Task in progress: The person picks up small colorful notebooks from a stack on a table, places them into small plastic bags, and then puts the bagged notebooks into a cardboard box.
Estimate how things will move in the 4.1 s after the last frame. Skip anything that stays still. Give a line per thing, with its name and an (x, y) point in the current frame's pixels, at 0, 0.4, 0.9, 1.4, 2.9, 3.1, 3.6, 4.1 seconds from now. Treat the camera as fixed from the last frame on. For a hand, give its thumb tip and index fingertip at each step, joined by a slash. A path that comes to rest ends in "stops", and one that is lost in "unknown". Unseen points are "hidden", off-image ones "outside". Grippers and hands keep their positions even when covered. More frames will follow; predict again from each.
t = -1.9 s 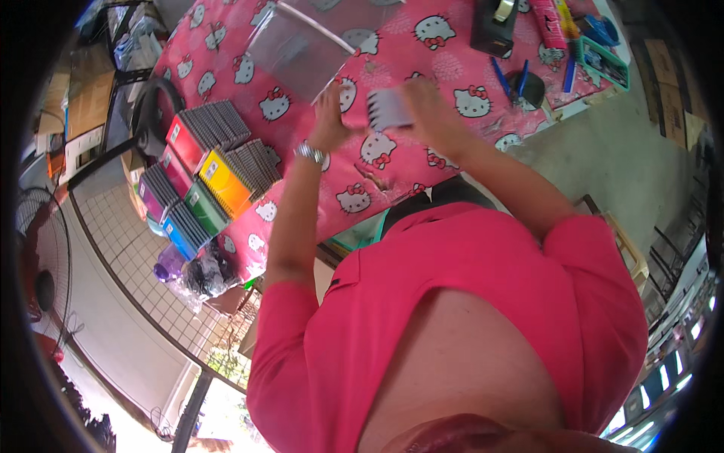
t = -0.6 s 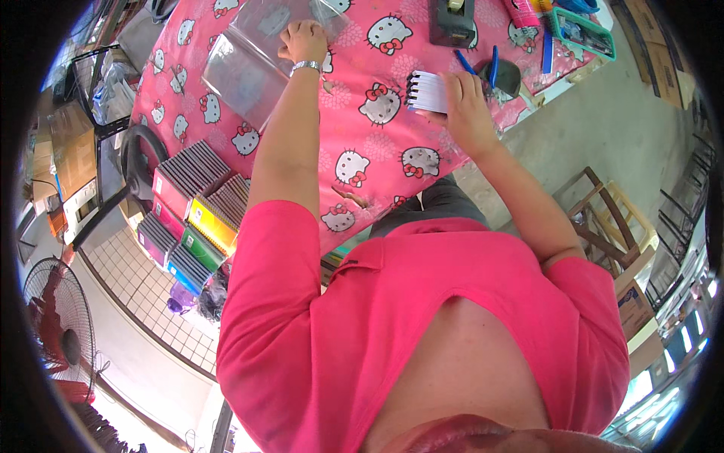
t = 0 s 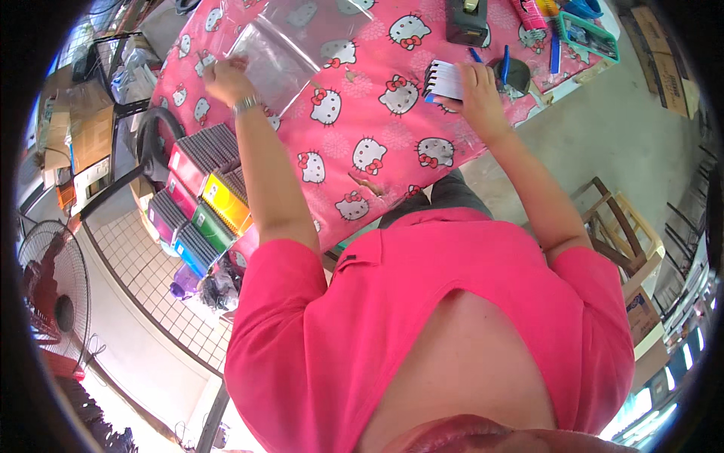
bundle of small spiral notebooks with blue cover: (447, 82) (452, 79) (358, 115) (364, 116) (350, 128) (355, 123) (367, 113) (360, 113)
clear plastic bag: (271, 51) (385, 124) (371, 138) (371, 143) (353, 126) (357, 123) (367, 113) (360, 113)
left hand: (224, 58)/(225, 56) (373, 156)/(373, 146) (384, 185)/(387, 172) (375, 179)/(377, 169) (347, 121)/(330, 109) (313, 141)/(311, 127) (352, 124)/(348, 114) (362, 127)/(356, 126)
right hand: (441, 98)/(460, 64) (450, 90)/(483, 52) (362, 100)/(388, 100) (367, 99)/(396, 76) (358, 121)/(343, 113) (367, 123)/(350, 115) (377, 166)/(366, 144) (406, 95)/(395, 77)

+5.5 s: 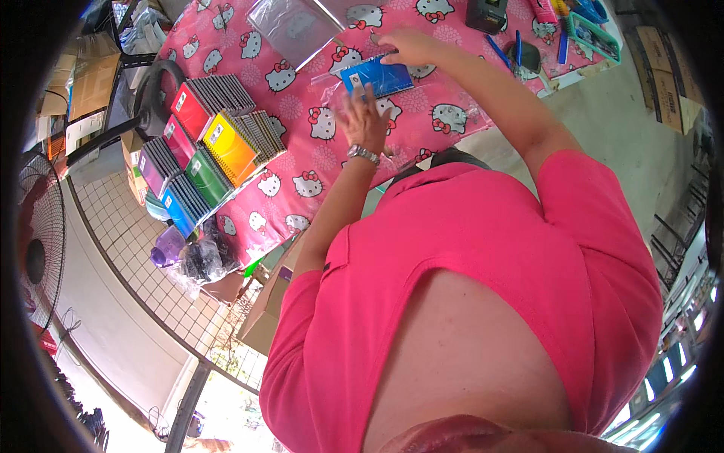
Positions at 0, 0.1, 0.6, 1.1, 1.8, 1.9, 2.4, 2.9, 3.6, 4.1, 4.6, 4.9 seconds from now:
bundle of small spiral notebooks with blue cover: (377, 78) (376, 84) (379, 104) (383, 106) (380, 101) (385, 99) (383, 98) (381, 102) (365, 108) (374, 108) stops
clear plastic bag: (371, 78) (374, 84) (379, 101) (381, 99) (380, 98) (386, 96) (383, 97) (381, 102) (365, 105) (374, 108) stops
left hand: (391, 111)/(375, 83) (397, 112)/(388, 84) (358, 110)/(359, 87) (370, 124)/(374, 104) (370, 113)/(360, 103) (373, 108)/(363, 93) (374, 106)/(367, 89) (373, 110)/(361, 85) (366, 128)/(346, 103) (330, 115)/(329, 96) (359, 103)/(360, 89) (363, 129)/(370, 114)
right hand: (386, 64)/(380, 47) (386, 70)/(381, 58) (404, 100)/(387, 85) (399, 117)/(390, 102) (433, 25)/(438, 20) (492, 9)/(495, 11) (457, 41)/(453, 40) (378, 91)/(393, 77) (398, 116)/(373, 77) (408, 89)/(390, 67) (383, 99)/(377, 88) (403, 119)/(394, 106)

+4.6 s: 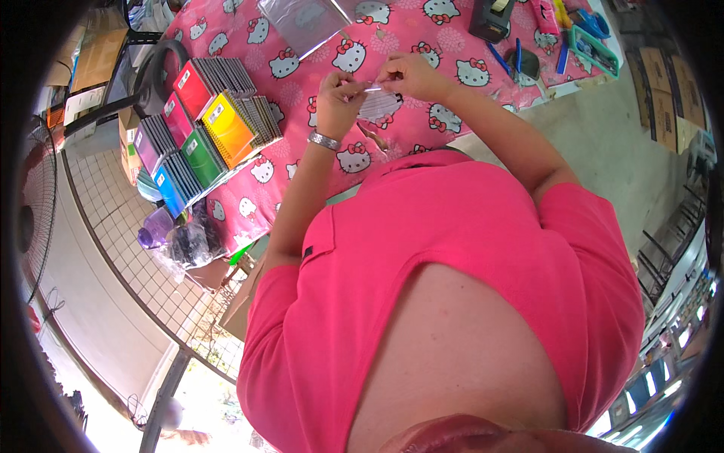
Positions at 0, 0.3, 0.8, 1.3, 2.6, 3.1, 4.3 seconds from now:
bundle of small spiral notebooks with blue cover: (377, 102) (377, 102) (370, 89) (369, 94) (264, 255) hidden hidden
clear plastic bag: (376, 96) (377, 100) (370, 87) (369, 94) (264, 255) hidden hidden
left hand: (360, 94)/(362, 80) (362, 119)/(371, 104) (365, 101)/(356, 98) (365, 99)/(356, 85) (266, 258)/(241, 257) (286, 235)/(290, 231) (159, 146)/(151, 151)
right hand: (384, 91)/(379, 80) (402, 112)/(395, 98) (389, 88)/(391, 83) (493, 30)/(493, 32) (302, 214)/(294, 205) (269, 156)/(266, 156) (181, 108)/(178, 93)

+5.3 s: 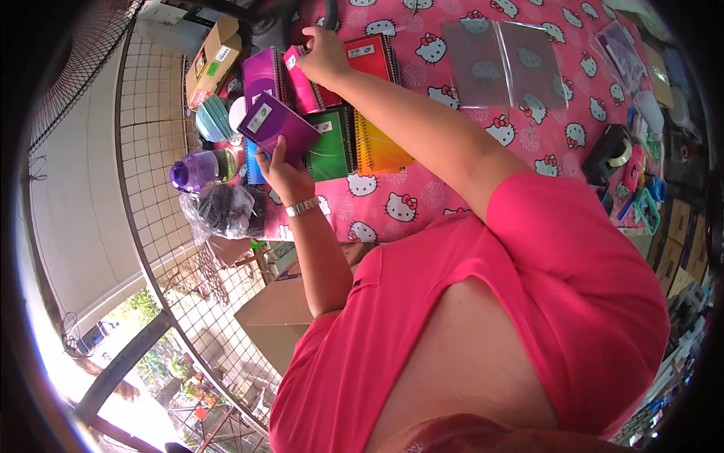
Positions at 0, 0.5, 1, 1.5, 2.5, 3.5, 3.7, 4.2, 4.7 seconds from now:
stack of assorted colorful spiral notebooks: (278, 129) (323, 140) (343, 190) (361, 229) (364, 230) (408, 242) (421, 219) (467, 195) (442, 181)
yellow spiral notebook: (382, 143) (382, 143) (382, 143) (353, 197) (364, 226) (410, 230) hidden hidden hidden
green spiral notebook: (326, 147) (326, 147) (326, 147) (326, 147) (355, 244) (403, 253) (448, 241) hidden hidden
left hand: (279, 137)/(267, 135) (325, 147)/(311, 143) (301, 219)/(318, 183) (326, 232)/(335, 208) (344, 247)/(348, 219) (371, 254)/(386, 229) (385, 228)/(408, 204) (465, 198)/(459, 182) (451, 200)/(440, 181)
right hand: (300, 53)/(308, 29) (367, 68)/(396, 55) (327, 161)/(328, 113) (348, 177)/(342, 143) (253, 157)/(234, 157) (325, 253)/(295, 222) (417, 209)/(416, 159) (474, 201)/(491, 147) (460, 202)/(453, 166)

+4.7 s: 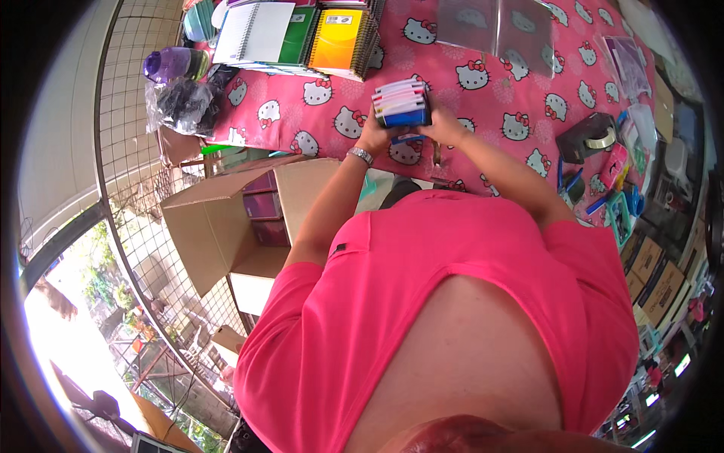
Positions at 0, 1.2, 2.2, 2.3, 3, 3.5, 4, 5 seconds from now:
stack of assorted colorful spiral notebooks: (402, 104) (394, 133) (390, 130) (389, 131) (267, 73) (244, 86) (274, 112) (342, 118)
green spiral notebook: hidden hidden hidden hidden (371, 31) (333, 29) (300, 41) (291, 36)
left hand: (406, 126)/(400, 105) (384, 141)/(383, 127) (384, 139)/(376, 122) (380, 141)/(374, 123) (247, 85)/(251, 58) (232, 100)/(232, 106) (258, 119)/(260, 111) (328, 124)/(336, 115)
right hand: (416, 130)/(418, 93) (413, 125)/(416, 115) (405, 125)/(413, 111) (406, 123)/(413, 109) (372, 14)/(371, 1) (310, 25)/(300, 28) (279, 21)/outside (400, 58)/(409, 50)

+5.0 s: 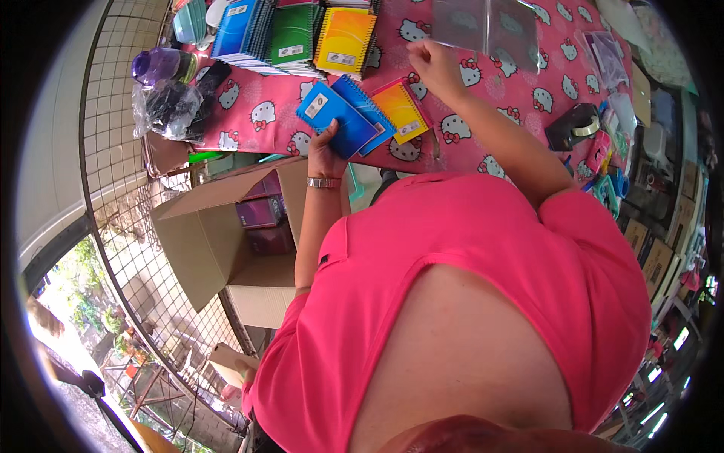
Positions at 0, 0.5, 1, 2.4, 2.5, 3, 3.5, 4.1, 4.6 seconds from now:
stack of assorted colorful spiral notebooks: (344, 117) (393, 115) (371, 136) (432, 107) (429, 106) (422, 104) (532, 129) (531, 134) (546, 132)
left hand: (330, 122)/(336, 114) (386, 119)/(371, 110) (347, 132)/(361, 114) (431, 124)/(427, 87) (431, 124)/(428, 90) (412, 120)/(420, 97) (522, 58)/(517, 43) (500, 37)/(498, 36) (475, 97)/(482, 94)
right hand: (402, 56)/(409, 49) (409, 102)/(416, 103) (375, 135)/(374, 114) (435, 123)/(448, 90) (431, 123)/(446, 91) (429, 120)/(442, 81) (526, 139)/(545, 126) (526, 147)/(536, 131) (536, 143)/(562, 133)

